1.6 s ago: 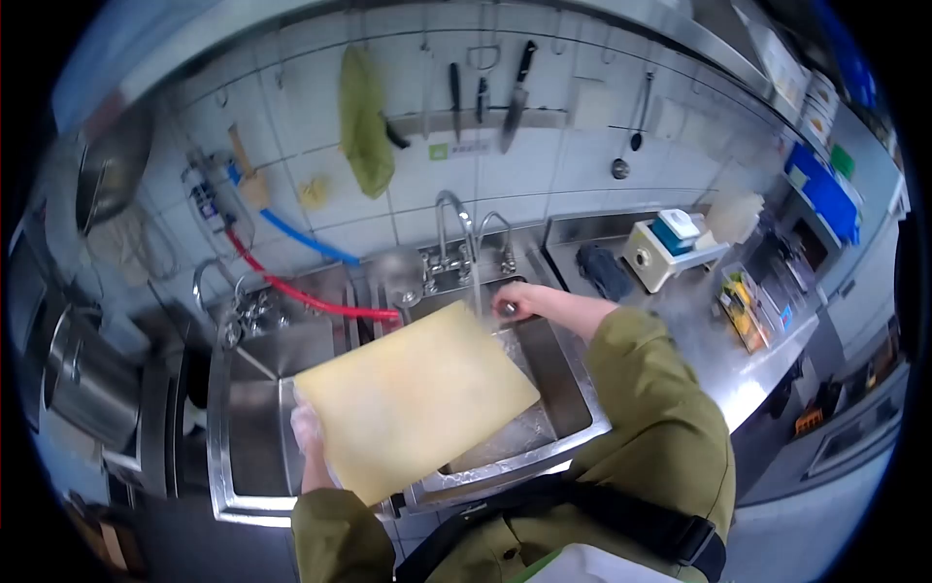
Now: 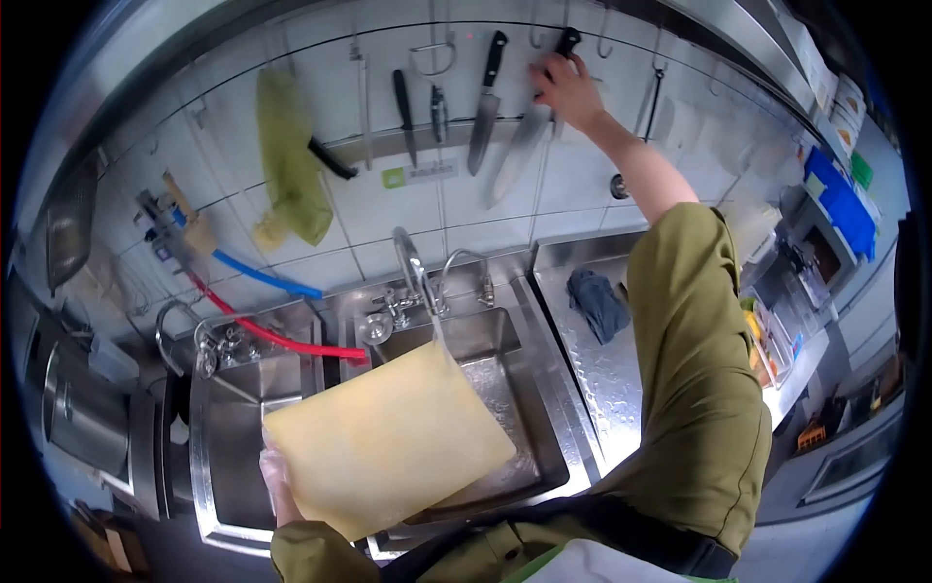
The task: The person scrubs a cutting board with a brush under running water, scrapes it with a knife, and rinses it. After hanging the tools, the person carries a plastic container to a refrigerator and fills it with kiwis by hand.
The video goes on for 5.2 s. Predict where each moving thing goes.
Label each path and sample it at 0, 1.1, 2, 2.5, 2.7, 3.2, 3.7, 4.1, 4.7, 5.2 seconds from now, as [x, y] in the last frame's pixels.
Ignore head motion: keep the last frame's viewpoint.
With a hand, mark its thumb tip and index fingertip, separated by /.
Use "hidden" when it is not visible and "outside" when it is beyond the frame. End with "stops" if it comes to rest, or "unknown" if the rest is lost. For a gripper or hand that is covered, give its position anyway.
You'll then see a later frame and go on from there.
yellow cutting board: [387, 437] hidden [409, 418] [461, 386] [463, 384] [453, 386] [455, 401] [413, 420] [403, 393] [399, 400]
large black-handled knife: [530, 124] [529, 155] stops
long-handled scrub brush: [266, 224] hidden [496, 390] [434, 389] [475, 386] [451, 416] [419, 395] [479, 394] [496, 328] [356, 402]

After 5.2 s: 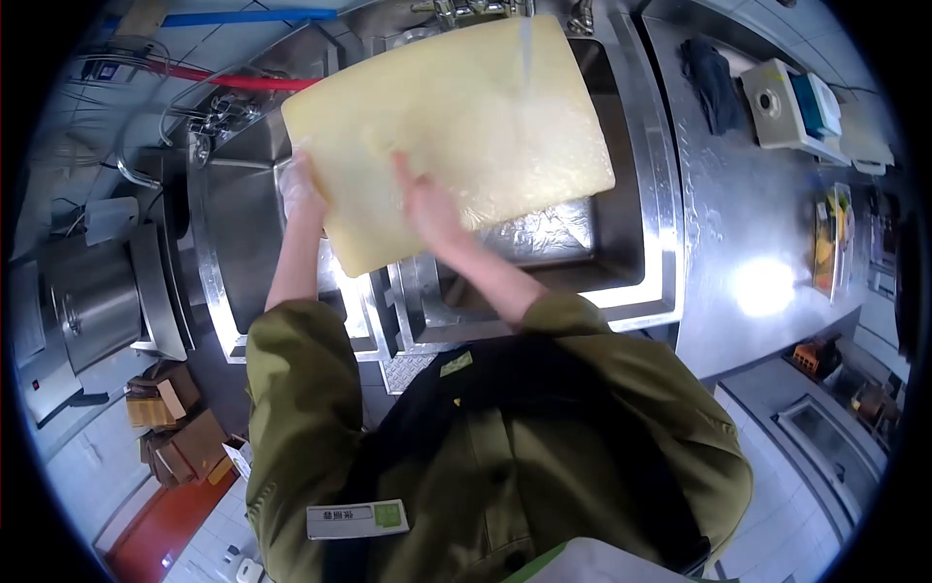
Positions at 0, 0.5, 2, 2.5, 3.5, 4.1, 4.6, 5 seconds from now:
yellow cutting board: [449, 138] [437, 153] [451, 151] [447, 135] [430, 155] [449, 144] [469, 131] [473, 158]
long-handled scrub brush: [387, 143] [406, 163] [529, 210] [504, 93] hidden [186, 2] stops
left hand: [300, 143]/[316, 146] [323, 153]/[322, 156] [322, 159]/[322, 160] [318, 155]/[315, 153] [304, 157]/[315, 164] [322, 149]/[330, 150] [312, 148]/[322, 148] [313, 154]/[322, 164]
right hand: [430, 186]/[425, 147] [432, 199]/[411, 166] [534, 267]/[530, 232] [536, 122]/[533, 89] unknown

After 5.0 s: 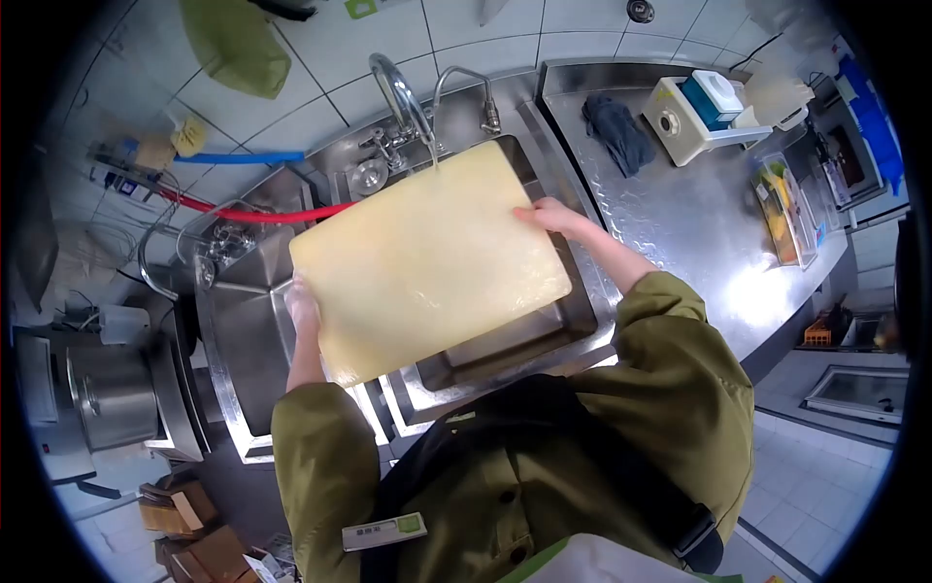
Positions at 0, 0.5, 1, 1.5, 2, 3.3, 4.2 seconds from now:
yellow cutting board: [427, 262] [562, 224] [490, 207] [456, 255] [465, 270] [865, 235] [815, 69]
white and teal slicer machine: [699, 117] [699, 117] [699, 117] [699, 117] [699, 117] [728, 125] [707, 134]
left hand: [302, 276]/[311, 284] [423, 232]/[423, 247] [475, 327]/[470, 295] [434, 310]/[423, 300] [469, 261]/[457, 260] [854, 151]/[795, 93] [792, 4]/outside
right hand: [516, 212]/[521, 214] [622, 161]/[614, 158] [471, 233]/[472, 241] [473, 124]/[489, 123] [541, 271]/[538, 240] [746, 128]/[739, 129] [755, 151]/[735, 164]

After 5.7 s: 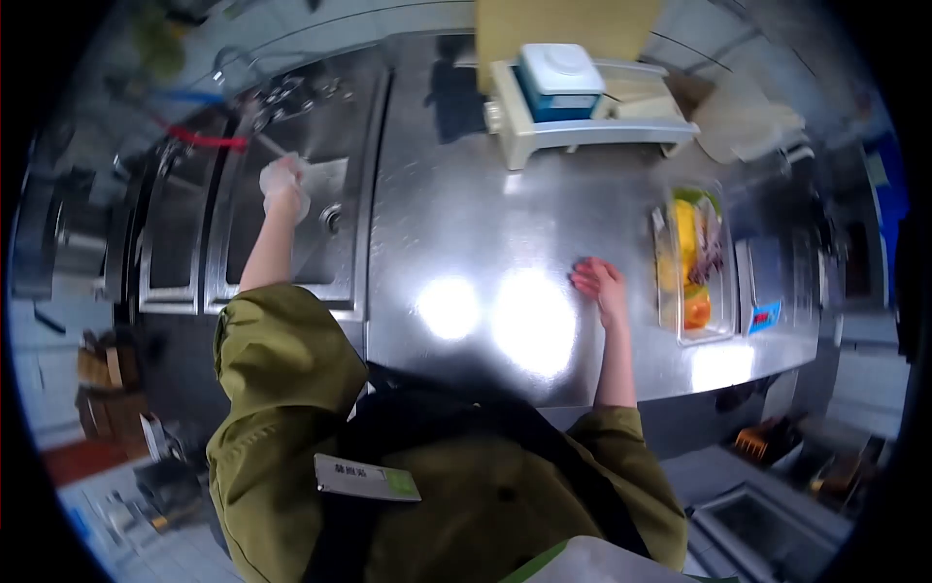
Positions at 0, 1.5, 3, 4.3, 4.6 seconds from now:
left hand: [286, 166]/[291, 161] [319, 161]/[318, 160] [138, 274]/[146, 270] [334, 397]/[355, 371] [440, 411]/[450, 388]
right hand: [594, 259]/[585, 260] [277, 210]/[289, 190] unknown

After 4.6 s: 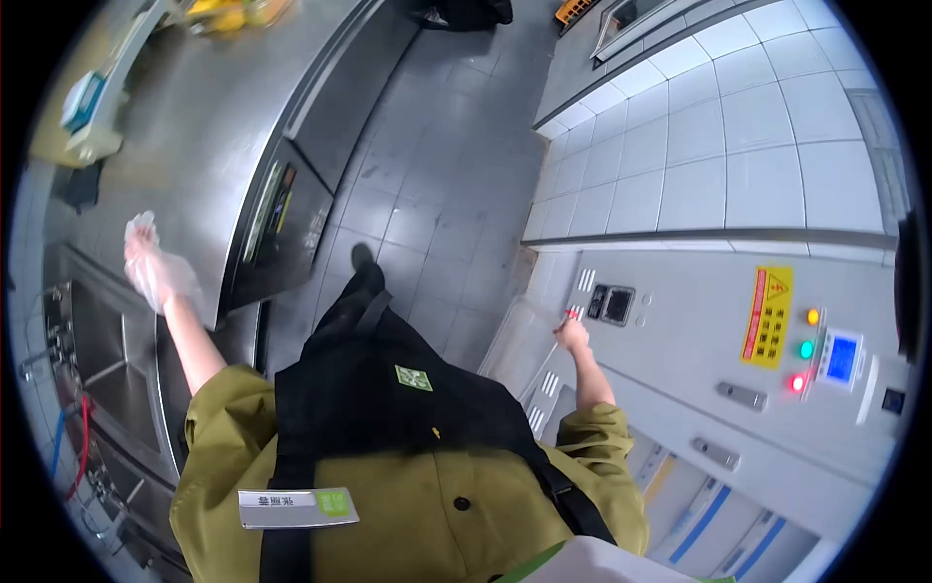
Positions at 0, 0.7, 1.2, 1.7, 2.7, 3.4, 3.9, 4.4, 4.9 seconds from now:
clear plastic container: [521, 350] outside outside outside outside outside outside outside outside
left hand: [135, 228]/[141, 218] outside outside outside outside outside outside outside outside
right hand: [553, 329]/[563, 328] [620, 7]/[617, 10] outside outside outside outside outside outside outside

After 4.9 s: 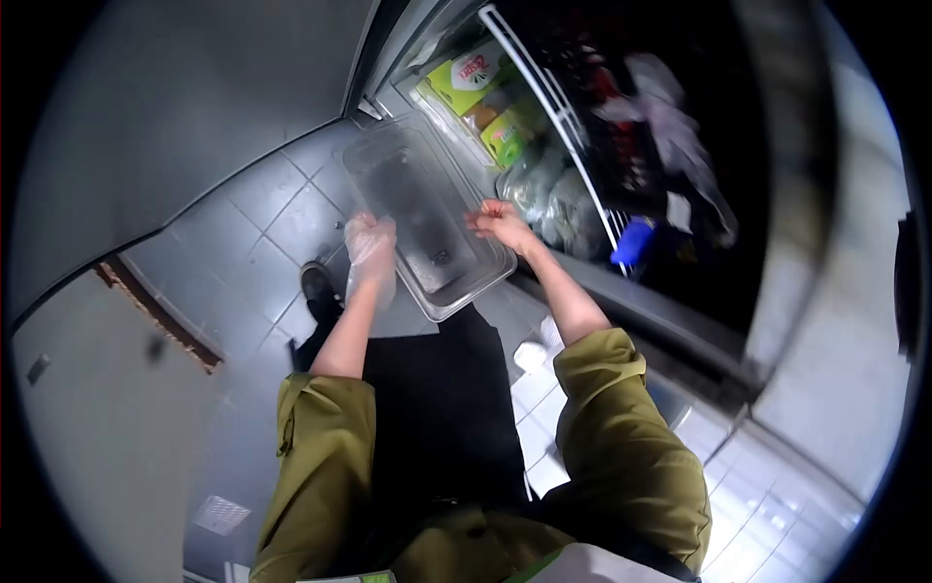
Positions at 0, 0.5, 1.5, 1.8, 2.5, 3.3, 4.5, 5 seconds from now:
clear plastic container: [427, 216] [425, 148] [426, 143] stops
clear plastic liner sheet: hidden [514, 97] [518, 25] [518, 41] [542, 50] [538, 42] [520, 81] [548, 81]
left hand: [390, 223]/[380, 224] [419, 161]/[404, 156] [428, 161]/[413, 153] [424, 157]/[403, 150] [422, 155]/[402, 149] stops
right hand: [475, 220]/[483, 220] [506, 125]/[516, 124] [512, 29]/[506, 30] [504, 18]/[499, 20] [515, 39]/[517, 32] [520, 35]/[523, 22] [506, 77]/[500, 66] [506, 66]/[500, 69]

